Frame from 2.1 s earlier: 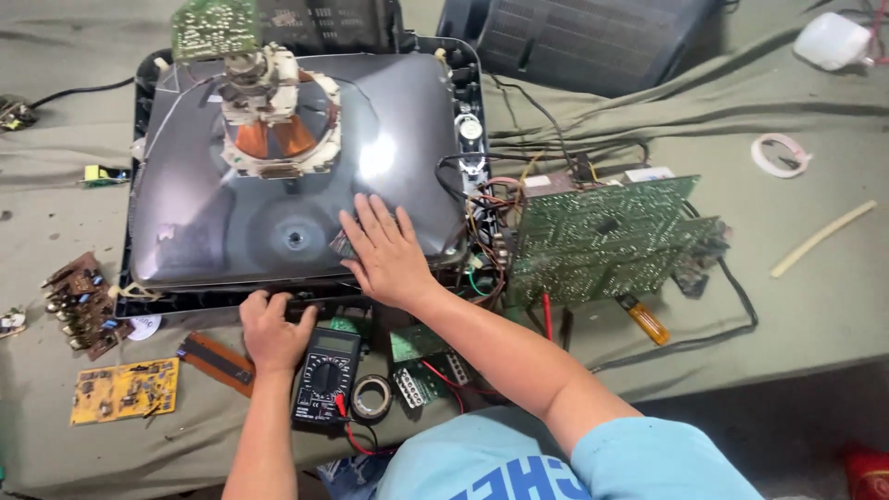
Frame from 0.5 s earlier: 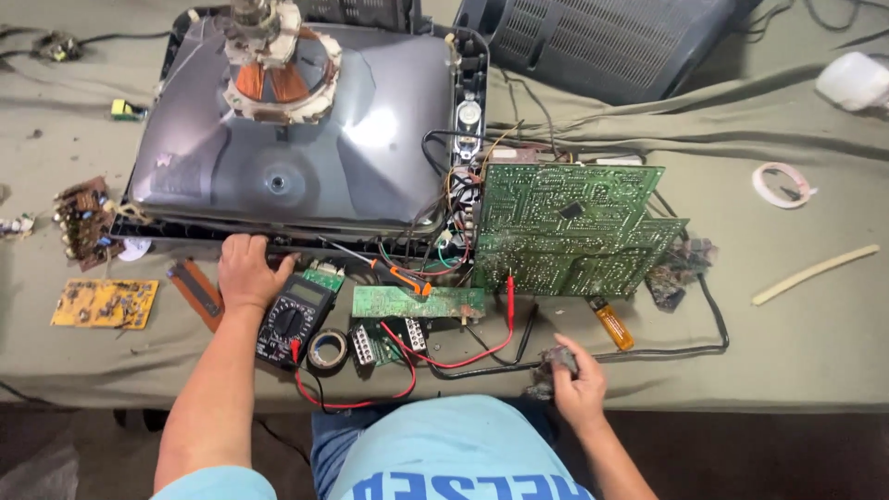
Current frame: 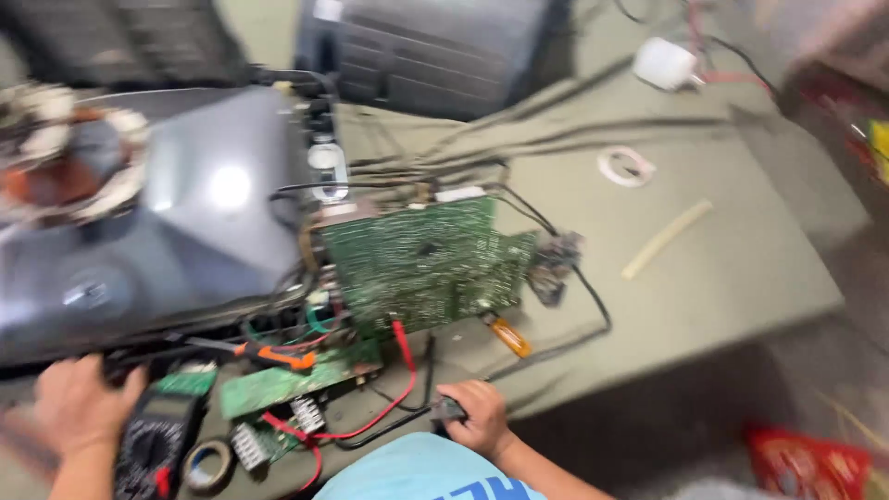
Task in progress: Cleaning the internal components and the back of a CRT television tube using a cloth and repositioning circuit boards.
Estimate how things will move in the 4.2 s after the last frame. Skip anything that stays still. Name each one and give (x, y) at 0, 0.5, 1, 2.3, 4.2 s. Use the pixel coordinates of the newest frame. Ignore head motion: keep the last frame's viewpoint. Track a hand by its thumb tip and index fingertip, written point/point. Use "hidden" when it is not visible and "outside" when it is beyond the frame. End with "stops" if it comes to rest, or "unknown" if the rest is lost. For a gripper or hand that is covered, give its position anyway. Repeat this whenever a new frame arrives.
dark multicolored patterned cloth: (447, 410) (456, 409) (354, 387) (227, 319) (154, 258)
right hand: (446, 407)/(437, 392) (459, 409)/(446, 388) (361, 392)/(345, 361) (383, 381)/(393, 346) (218, 418)/(201, 395)

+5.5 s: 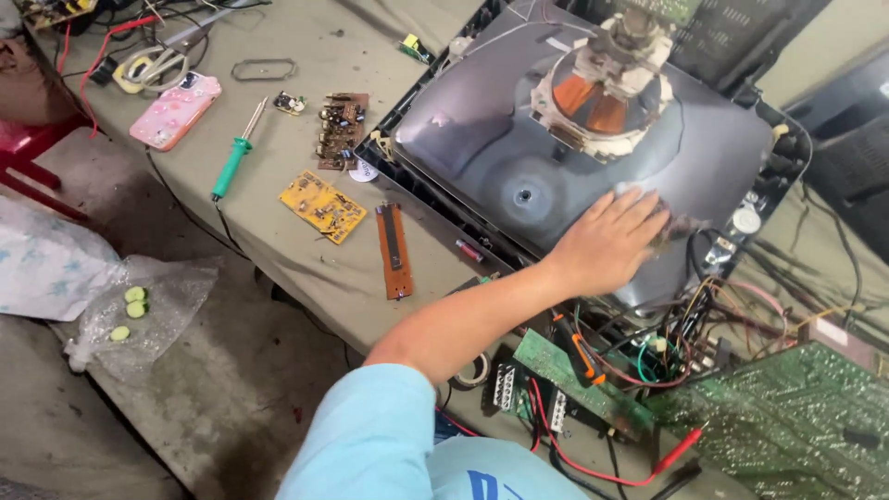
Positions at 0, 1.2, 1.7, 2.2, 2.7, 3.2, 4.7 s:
dark multicolored patterned cloth: (650, 225) (649, 199) (612, 208) (551, 211) (469, 198) (520, 259) (567, 431)
left hand: (650, 254)/(668, 214) (639, 228)/(647, 183) (600, 241)/(615, 196) (543, 244)/(550, 198) (462, 213)/(466, 202) (522, 249)/(524, 265) (576, 429)/(592, 425)

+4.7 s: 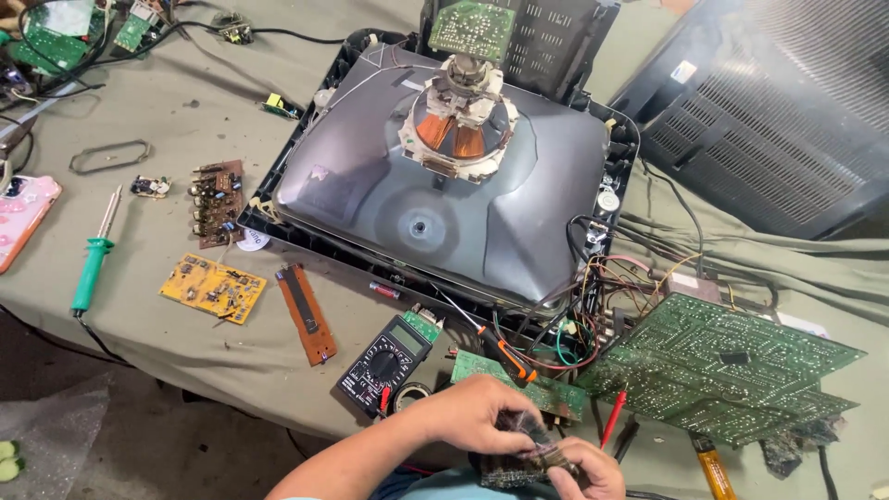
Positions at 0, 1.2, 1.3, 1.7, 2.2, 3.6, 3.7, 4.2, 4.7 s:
dark multicolored patterned cloth: (521, 447) (535, 379) (530, 369) (520, 207) (517, 236) (549, 157) (558, 155) (535, 172) (540, 169)
left hand: (527, 443)/(540, 434) (414, 296)/(412, 300) (414, 285)/(414, 289) (407, 211)/(409, 210) (454, 251)/(452, 246) (390, 189)/(361, 149) (393, 191)/(364, 152) (387, 193)/(355, 156) (393, 149)/(365, 123)
right hand: (548, 465)/(544, 458) (602, 393)/(605, 377) (610, 373)/(611, 360) (549, 272)/(534, 277) (456, 244)/(493, 200) (544, 117)/(565, 109) (551, 110)/(571, 104) (518, 138)/(528, 117) (517, 136)/(529, 113)

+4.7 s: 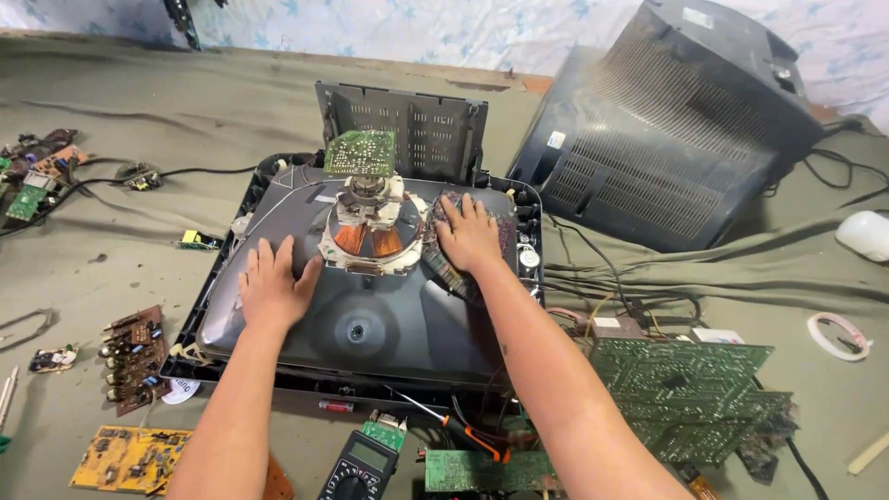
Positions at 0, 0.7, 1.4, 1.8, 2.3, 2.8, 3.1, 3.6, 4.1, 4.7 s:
dark multicolored patterned cloth: (465, 244) (465, 236) (472, 235) (463, 261) (473, 244) (478, 221) (472, 234) (453, 299) (480, 219) (457, 204)
right hand: (436, 221)/(442, 199) (438, 213)/(442, 192) (437, 211)/(446, 196) (439, 232)/(446, 212) (440, 220)/(452, 202) (439, 193)/(449, 184) (445, 214)/(456, 197) (420, 282)/(432, 247) (447, 191)/(460, 182) (438, 190)/(433, 180)

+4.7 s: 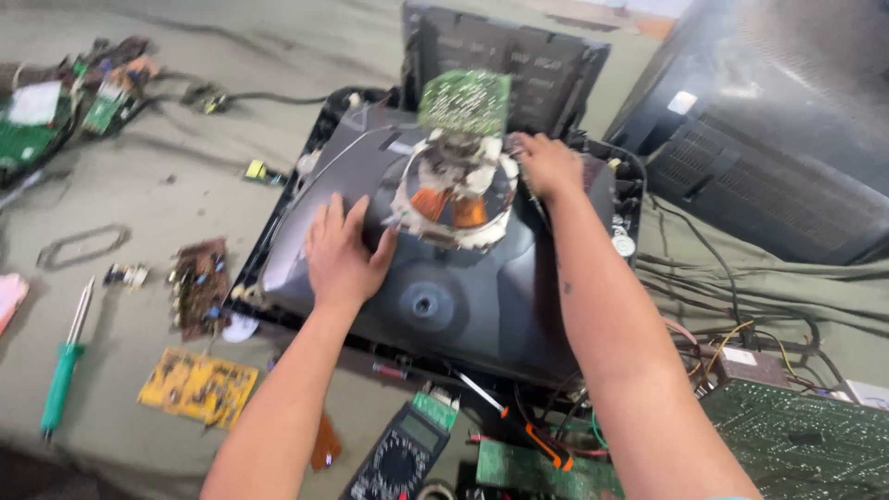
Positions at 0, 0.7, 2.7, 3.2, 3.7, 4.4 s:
dark multicolored patterned cloth: (542, 169) hidden hidden hidden hidden (379, 259)
right hand: (523, 151)/(518, 137) (523, 198)/(526, 199) (473, 289)/(473, 270) (461, 292)/(478, 252) (481, 307)/(496, 265) outside

